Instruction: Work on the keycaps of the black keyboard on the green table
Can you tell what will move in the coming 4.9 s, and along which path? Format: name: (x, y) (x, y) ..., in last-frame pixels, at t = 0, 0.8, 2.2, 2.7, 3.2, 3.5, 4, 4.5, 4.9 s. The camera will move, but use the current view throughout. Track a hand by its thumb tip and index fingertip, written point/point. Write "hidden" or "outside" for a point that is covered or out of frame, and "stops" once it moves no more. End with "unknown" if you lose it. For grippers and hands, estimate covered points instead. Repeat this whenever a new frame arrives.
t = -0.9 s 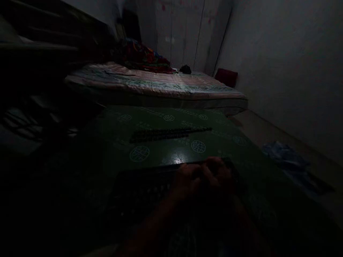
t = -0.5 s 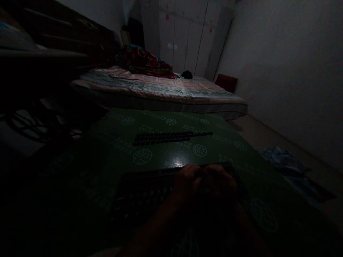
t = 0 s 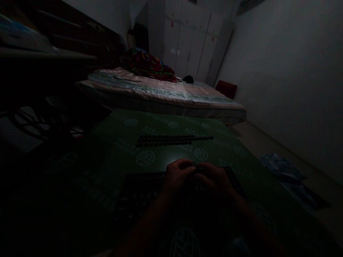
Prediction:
wire keycap puller: hidden hidden hidden hidden hidden hidden (229, 153) (227, 156) (225, 159)
black keycap: (193, 166) (189, 160) (194, 142) (194, 142) (194, 142) (194, 142) (197, 143) stops
left hand: (196, 168)/(192, 163) (189, 158)/(186, 157) (183, 163)/(183, 163) (185, 165)/(186, 166) (184, 165)/(185, 166) (185, 165)/(185, 166) (192, 167)/(192, 167) (207, 180)/(206, 183) (208, 179)/(210, 179)
right hand: (198, 175)/(196, 168) (189, 163)/(191, 161) (194, 145)/(196, 147) (194, 145)/(196, 147) (194, 145)/(196, 147) (196, 142)/(199, 147) (228, 140)/(223, 148) (222, 167)/(219, 168) (218, 164)/(216, 166)

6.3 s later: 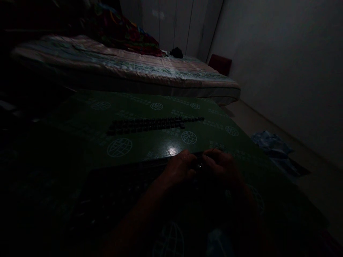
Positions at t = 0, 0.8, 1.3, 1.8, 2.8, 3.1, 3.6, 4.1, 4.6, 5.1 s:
wire keycap puller: (203, 164) hidden hidden hidden hidden hidden (205, 164) (205, 160) (206, 158) (215, 152)
left hand: (193, 172)/(197, 168) (194, 171)/(196, 170) (197, 170)/(195, 171) (198, 167)/(196, 168) stops
right hand: (204, 159)/(201, 161) (205, 163)/(203, 164) (208, 164)/(206, 164) (207, 166)/(204, 165) (204, 164)/(200, 165) (204, 165)/(201, 164) (209, 165)/(206, 160) stops

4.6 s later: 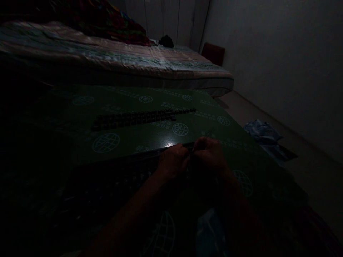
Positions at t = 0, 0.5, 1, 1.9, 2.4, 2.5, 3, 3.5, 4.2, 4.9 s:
wire keycap puller: (195, 148) (204, 142) (202, 146) (199, 147) (193, 135) (193, 135) (199, 135) (203, 134) (206, 134) hidden
left hand: (188, 158)/(185, 160) (187, 157)/(186, 159) (189, 158)/(187, 159) (188, 157)/(187, 159) (187, 159)/(186, 158) (187, 159)/(186, 157) (186, 158)/(186, 156) (187, 158)/(186, 159) (188, 159)/(187, 159) (184, 143)/(180, 144)
right hand: (198, 153)/(194, 150) (197, 153)/(196, 150) (196, 152)/(196, 148) (196, 156)/(198, 150) (194, 150)/(191, 146) (194, 151)/(191, 146) (189, 150)/(190, 147) (193, 135)/(192, 141) (199, 131)/(197, 140) (190, 143)/(186, 139)

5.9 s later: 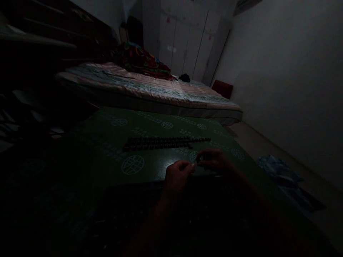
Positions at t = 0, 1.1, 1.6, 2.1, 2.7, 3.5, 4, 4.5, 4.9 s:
wire keycap puller: hidden hidden hidden (223, 149) hidden hidden (222, 171) hidden hidden
black keycap: (198, 159) (194, 144) stops
left hand: (196, 165)/(193, 168) (198, 175)/(198, 178) (199, 176)/(199, 179) (204, 177)/(203, 179) (208, 190)/(211, 187) (210, 191)/(211, 189) (208, 187)/(210, 187) (211, 187)/(210, 188) (212, 188)/(211, 189)
right hand: (198, 163)/(197, 161) (194, 147)/(192, 144) (194, 146)/(192, 143) (224, 138)/(216, 147) (223, 181)/(219, 182) (217, 182)/(215, 187) (211, 175)/(212, 179) (217, 176)/(214, 182) (221, 175)/(219, 184)

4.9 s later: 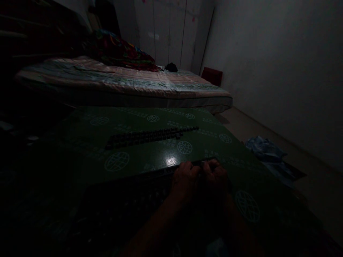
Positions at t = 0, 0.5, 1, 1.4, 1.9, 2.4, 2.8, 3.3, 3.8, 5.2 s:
wire keycap puller: hidden hidden hidden hidden hidden hidden hidden hidden (206, 128) (207, 155)
black keycap: hidden hidden hidden (177, 155) (188, 138) (186, 135) stops
left hand: (197, 175)/(197, 175) (196, 172)/(199, 172) (186, 169)/(189, 168) (176, 161)/(175, 159) (174, 155)/(173, 156) (175, 158)/(176, 161) (179, 161)/(179, 165) (180, 163)/(180, 166) (185, 164)/(185, 167) (200, 180)/(201, 178)
right hand: (204, 162)/(204, 169) (206, 162)/(204, 169) (204, 154)/(202, 159) (181, 164)/(177, 158) (187, 140)/(187, 139) (186, 137)/(185, 135) (185, 136)/(183, 134) (185, 136)/(183, 134) (204, 121)/(200, 132) (206, 155)/(207, 160)

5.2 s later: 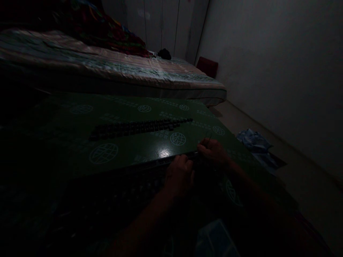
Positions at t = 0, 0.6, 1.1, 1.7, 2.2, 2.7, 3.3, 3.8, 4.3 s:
wire keycap puller: (200, 146) (198, 139) (200, 141) (206, 141) (209, 142) (210, 146) hidden hidden hidden
black keycap: hidden hidden hidden hidden hidden hidden (193, 150) (190, 148) (183, 130)
left hand: (192, 172)/(193, 169) (194, 170)/(194, 167) (194, 166)/(194, 164) (195, 165)/(196, 163) (196, 166)/(196, 164) (194, 159)/(196, 161) (192, 151)/(190, 153) (188, 149)/(186, 149) (178, 141)/(176, 142)
right hand: (199, 147)/(200, 152) (195, 144)/(196, 151) (193, 143)/(193, 152) (199, 141)/(197, 152) (201, 141)/(199, 153) (210, 137)/(205, 150) (194, 155)/(189, 150) (192, 155)/(187, 149) (182, 135)/(182, 134)

